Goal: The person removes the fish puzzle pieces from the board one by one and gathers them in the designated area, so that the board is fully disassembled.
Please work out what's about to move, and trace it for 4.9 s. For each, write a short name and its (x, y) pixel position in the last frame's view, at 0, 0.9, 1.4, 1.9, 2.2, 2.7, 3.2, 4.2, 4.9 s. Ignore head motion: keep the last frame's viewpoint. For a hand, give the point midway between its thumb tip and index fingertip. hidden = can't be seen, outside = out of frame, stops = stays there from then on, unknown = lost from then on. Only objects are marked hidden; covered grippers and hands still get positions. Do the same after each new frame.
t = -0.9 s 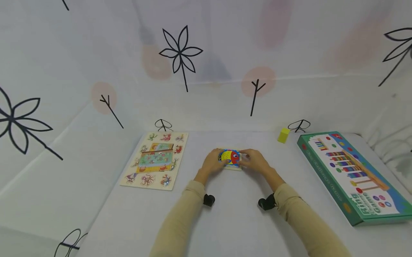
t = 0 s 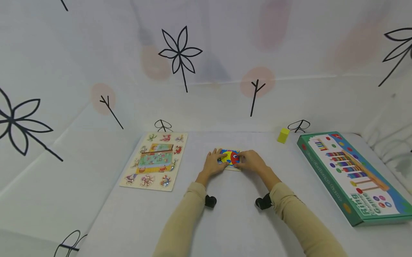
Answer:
red and light blue corner puzzle piece: (236, 164) (236, 164) (235, 164) (235, 164) (236, 164) (235, 164) (236, 164) (237, 163) (270, 160)
right hand: (242, 162) (240, 162) (240, 166) (241, 166) (241, 167) (241, 165) (242, 164) (243, 162) (276, 158)

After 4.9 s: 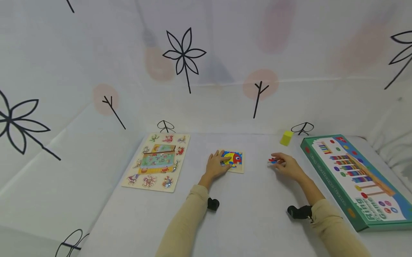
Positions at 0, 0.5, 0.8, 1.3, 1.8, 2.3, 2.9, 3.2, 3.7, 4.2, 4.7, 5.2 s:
red and light blue corner puzzle piece: (273, 162) (284, 170) (286, 175) stops
red fish-eye puzzle piece: (238, 160) (238, 160) (238, 160) (238, 160) (238, 160) (238, 160) (238, 160) (238, 160) (238, 159) (238, 158) (239, 158) (251, 158)
right hand: (279, 161) (290, 169) (291, 175) (292, 176) (284, 166) (252, 160) (245, 160) (245, 160) (245, 161) (246, 157) (246, 157) (260, 156)

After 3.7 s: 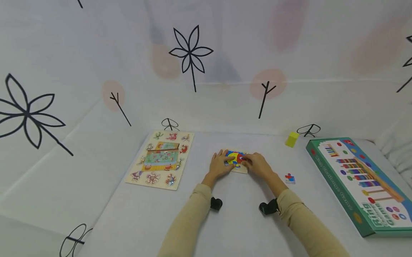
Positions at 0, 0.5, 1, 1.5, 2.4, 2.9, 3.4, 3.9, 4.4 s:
red fish-eye puzzle piece: (242, 159) (242, 159) (243, 158) (255, 158) (289, 165) (288, 168) stops
right hand: (249, 161) (250, 158) (250, 157) (265, 156) (300, 164) (298, 167) (299, 167) unknown

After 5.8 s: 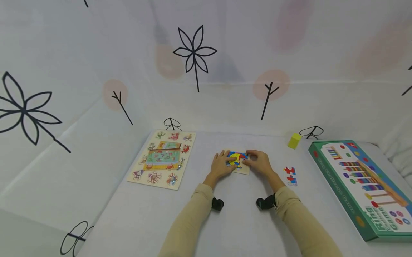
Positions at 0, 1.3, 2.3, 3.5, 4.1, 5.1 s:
blue corner puzzle piece with red patch: (245, 156) (246, 155) (245, 154) (250, 152) (286, 155) (289, 161)
right hand: (251, 156) (250, 156) (249, 155) (257, 152) (294, 154) (297, 160)

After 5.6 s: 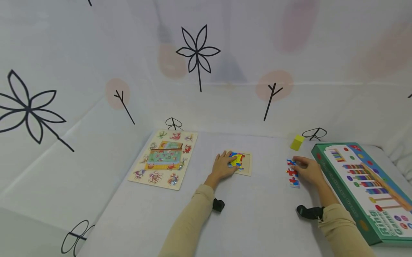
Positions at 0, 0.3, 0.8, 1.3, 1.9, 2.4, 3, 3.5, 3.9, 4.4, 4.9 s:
right hand: (299, 161) (299, 161) (289, 155) (262, 154) (251, 154) stops

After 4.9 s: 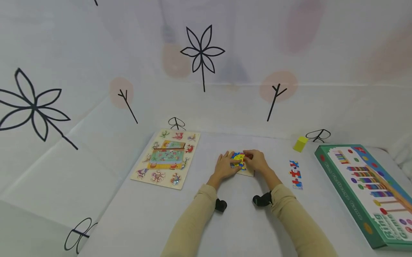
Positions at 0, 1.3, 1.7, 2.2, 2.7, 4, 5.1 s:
blue, yellow and red edge puzzle piece: (241, 156) (245, 155) (269, 155) (284, 161) (283, 162) hidden (283, 163)
right hand: (250, 155) (254, 154) (279, 156) (293, 161) (293, 163) (270, 155) (248, 160)

